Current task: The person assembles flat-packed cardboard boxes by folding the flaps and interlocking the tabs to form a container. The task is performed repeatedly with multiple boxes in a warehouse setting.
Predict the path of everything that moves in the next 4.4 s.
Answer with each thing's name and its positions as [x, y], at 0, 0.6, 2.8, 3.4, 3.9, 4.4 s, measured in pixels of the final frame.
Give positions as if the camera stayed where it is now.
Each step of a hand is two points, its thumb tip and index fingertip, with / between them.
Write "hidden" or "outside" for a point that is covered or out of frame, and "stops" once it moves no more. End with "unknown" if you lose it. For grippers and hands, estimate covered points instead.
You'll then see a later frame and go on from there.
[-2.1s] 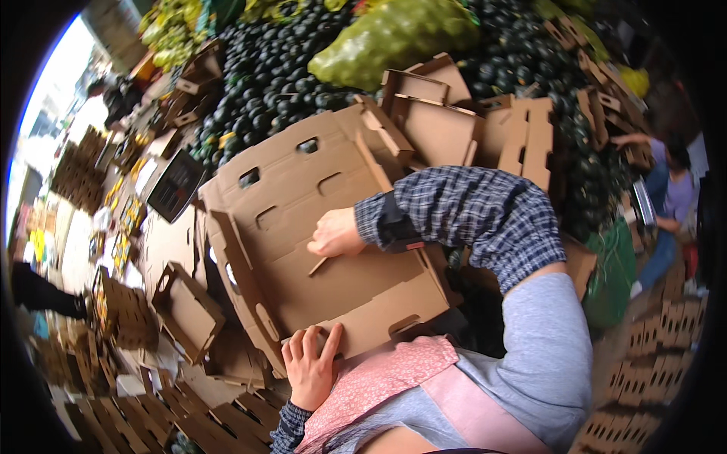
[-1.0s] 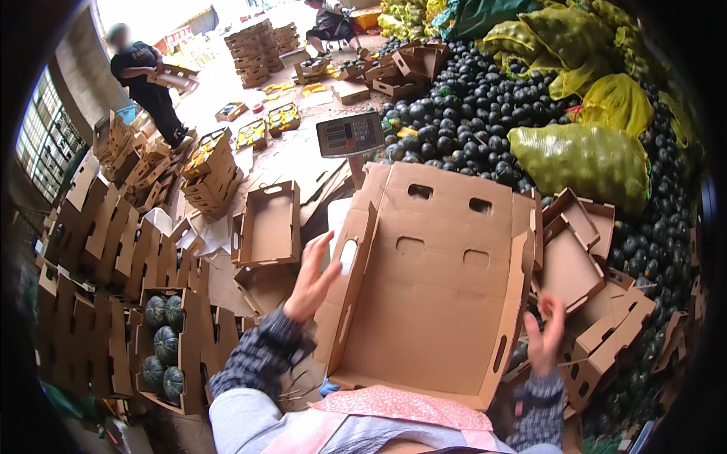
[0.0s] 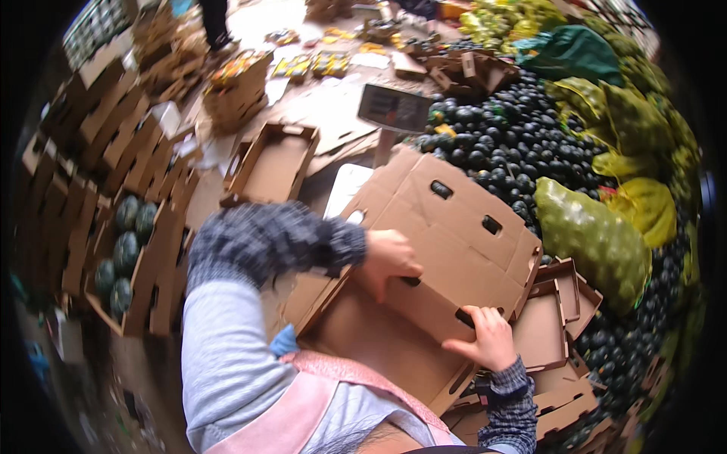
brown cardboard tray box: [392, 335] [295, 138] [285, 175] stops
brown cardboard tray box: [454, 227] [411, 277] [399, 327] [394, 333] [404, 320] [397, 333]
left hand: [385, 292]/[413, 271] [256, 146]/[248, 123] [297, 305]/[301, 297] [286, 342]/[296, 325] [325, 335]/[341, 315] [335, 330]/[355, 310]
right hand: [448, 343]/[469, 310] [458, 357]/[484, 340] [455, 397]/[463, 393] [417, 425]/[431, 399] [414, 401]/[439, 391] [437, 393]/[444, 378]

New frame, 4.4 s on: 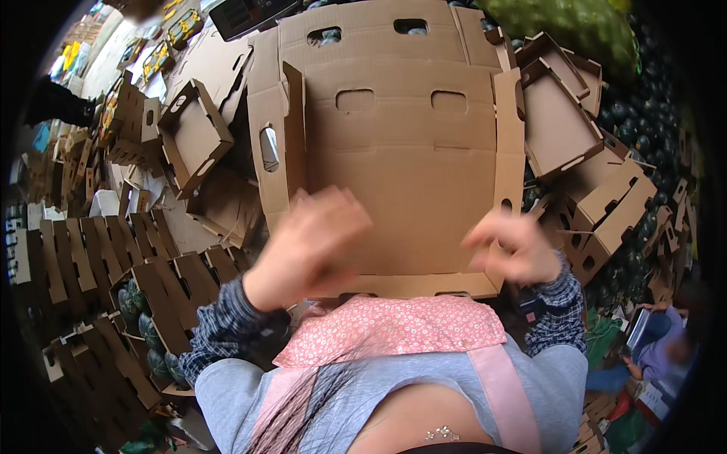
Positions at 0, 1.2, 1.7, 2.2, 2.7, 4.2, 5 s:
brown cardboard tray box: [398, 204] [415, 208] [187, 104] [179, 116] stops
brown cardboard tray box: [369, 40] [369, 40] [378, 127] [385, 120] [388, 136] [404, 205] [398, 203]
left hand: [333, 244]/[338, 209] [368, 137]/[377, 126] [197, 141]/[182, 124] [292, 196]/[259, 156] [261, 198]/[229, 156] [302, 293]/[307, 266] [344, 277]/[355, 254]
right hand: [488, 244]/[487, 221] [482, 157]/[488, 147] [485, 176]/[501, 139] [494, 188]/[528, 152] [510, 206]/[542, 164] [505, 288]/[507, 265] [457, 247]/[473, 215]

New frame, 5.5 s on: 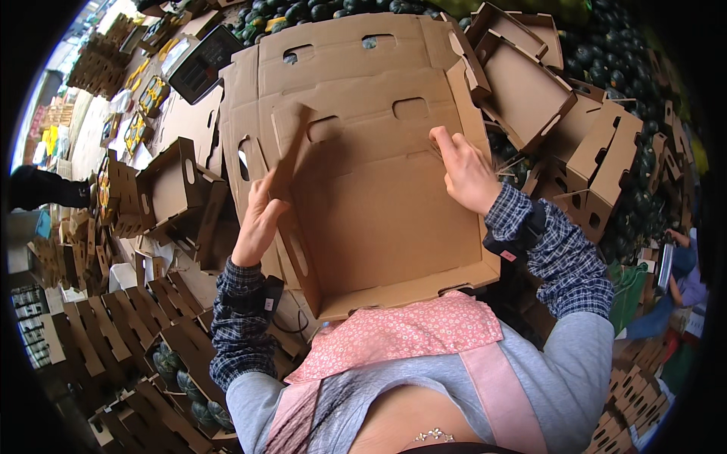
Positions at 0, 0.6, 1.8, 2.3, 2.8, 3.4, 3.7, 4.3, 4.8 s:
brown cardboard tray box: [386, 221] [397, 224] [404, 221] [168, 187] stops
brown cardboard tray box: [335, 51] [335, 51] [335, 51] [347, 150] [350, 144] [357, 165] [381, 183] [382, 210] [371, 178]
left hand: [283, 199]/[277, 167] [295, 197]/[302, 187] [345, 171]/[343, 165] [143, 238]/[127, 232] [269, 195]/[257, 182] [313, 239]/[292, 182] [262, 221]/[256, 199] [306, 333]/[287, 265] [306, 253]/[287, 238]
right hand: [456, 165]/[434, 134] [497, 145]/[465, 136] [444, 145]/[448, 143] [458, 170]/[463, 136] [462, 170]/[487, 129] [462, 218]/[445, 141] [502, 138]/[500, 138] [524, 264]/[506, 216] [474, 219]/[495, 203]

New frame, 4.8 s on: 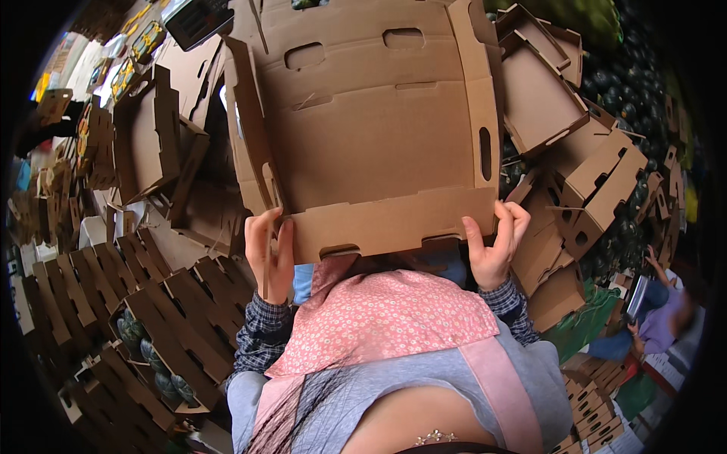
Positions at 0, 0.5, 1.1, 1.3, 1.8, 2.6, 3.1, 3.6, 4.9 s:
brown cardboard tray box: [369, 153] [370, 151] [381, 194] [370, 190] [382, 204] [372, 205] [373, 198] [379, 205] [162, 96]
brown cardboard tray box: [341, 14] [341, 14] [341, 14] [341, 14] [341, 14] [341, 14] [341, 14] [341, 14] [356, 123]
thin cardboard strip: hidden hidden hidden hidden [426, 118] [413, 96] hidden hidden hidden
left hand: [285, 225]/[267, 207] [303, 262]/[286, 223] [297, 230]/[299, 194] [261, 140]/[268, 120] [270, 157]/[251, 115] [282, 140]/[292, 110] [279, 138]/[295, 129] [286, 142]/[271, 117] [141, 178]/[124, 170]
right hand: [470, 216]/[495, 204] [437, 230]/[416, 202] [488, 195]/[499, 169] [475, 141]/[483, 107] [505, 163]/[515, 138] [442, 103]/[437, 93] [512, 77]/[516, 71] [493, 164]/[518, 129] [468, 163]/[480, 129]

